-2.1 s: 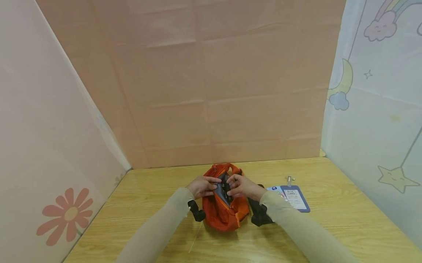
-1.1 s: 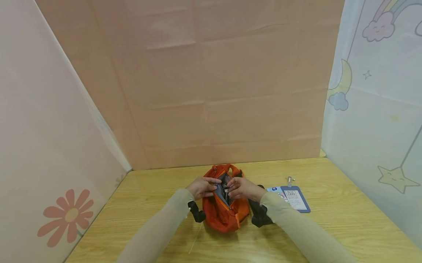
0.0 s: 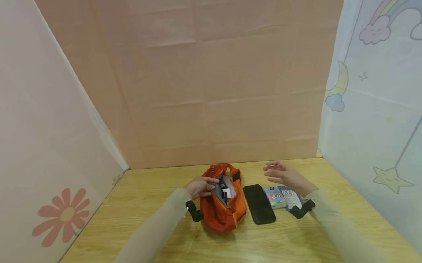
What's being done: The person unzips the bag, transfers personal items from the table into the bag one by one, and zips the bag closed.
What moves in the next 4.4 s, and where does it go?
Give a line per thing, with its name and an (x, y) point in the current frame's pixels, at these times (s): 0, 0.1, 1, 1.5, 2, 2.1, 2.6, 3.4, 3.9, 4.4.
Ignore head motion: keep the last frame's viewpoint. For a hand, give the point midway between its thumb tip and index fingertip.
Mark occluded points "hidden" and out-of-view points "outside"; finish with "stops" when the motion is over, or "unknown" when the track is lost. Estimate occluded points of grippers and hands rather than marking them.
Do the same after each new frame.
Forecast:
blue ID badge holder: (291, 198) (291, 198) (291, 198) (292, 198) (292, 198) (292, 198) (293, 198) (295, 194) (286, 183) (263, 183)
right hand: (271, 170) (279, 167) (301, 186) (297, 192) (297, 193) (297, 194) (298, 191) (301, 186) (294, 176) (270, 176)

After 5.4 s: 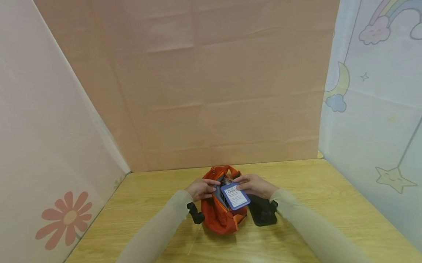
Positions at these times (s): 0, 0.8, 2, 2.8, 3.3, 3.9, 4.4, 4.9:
blue ID badge holder: (235, 196) (232, 193) (226, 195) stops
right hand: (238, 187) (236, 187) (234, 188) (231, 191) (231, 195) (235, 186) (260, 176) (279, 178)

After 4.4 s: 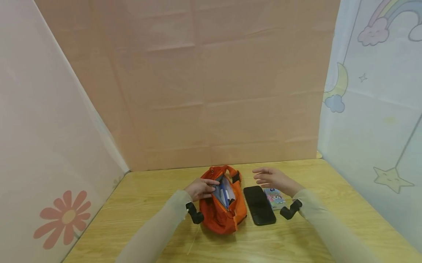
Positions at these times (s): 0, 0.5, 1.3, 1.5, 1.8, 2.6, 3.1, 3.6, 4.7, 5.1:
colorful pocket tissue pack: (275, 198) (275, 198) (275, 198) (276, 198) (275, 198) (275, 197) (272, 192) (257, 185) (229, 189) (228, 190)
right hand: (259, 176) (278, 177) (282, 194) (282, 196) (282, 197) (283, 194) (279, 188) (265, 183) (236, 187) (234, 187)

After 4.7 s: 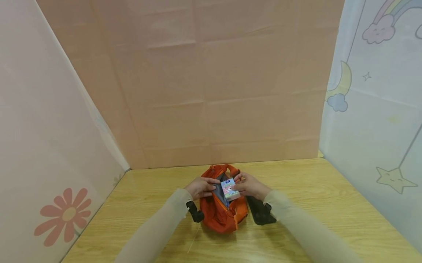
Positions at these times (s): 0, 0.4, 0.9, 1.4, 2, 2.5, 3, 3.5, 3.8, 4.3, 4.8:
right hand: (236, 186) (234, 187) (234, 187) (231, 188) (229, 190) (229, 193) (227, 193) (227, 193) (226, 193) (241, 180) (258, 178)

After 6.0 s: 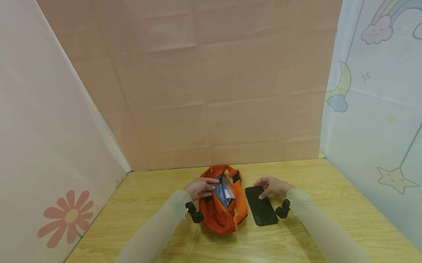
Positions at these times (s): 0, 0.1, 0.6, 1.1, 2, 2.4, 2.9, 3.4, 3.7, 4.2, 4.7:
black smartphone: (261, 206) (261, 206) (262, 207) (263, 207) (260, 206) (260, 205) (258, 204) (258, 204) (258, 204) (259, 200) (252, 188)
right hand: (261, 195) (262, 195) (263, 198) (266, 195) (262, 194) (262, 193) (262, 194) (264, 194) (265, 194) (267, 190) (264, 180)

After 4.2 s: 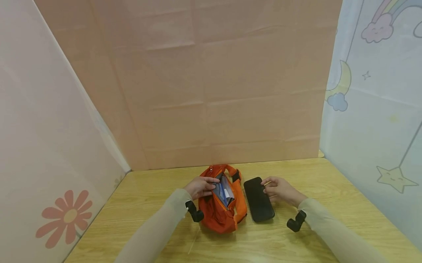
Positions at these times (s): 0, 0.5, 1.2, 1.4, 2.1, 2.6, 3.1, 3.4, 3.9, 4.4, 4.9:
black smartphone: (258, 199) (252, 188) (235, 191) (233, 191) (229, 189) stops
right hand: (267, 189) (263, 179) (243, 182) (241, 182) (237, 179) (234, 178) (233, 180) (232, 182) (232, 187) (234, 188) (236, 187)

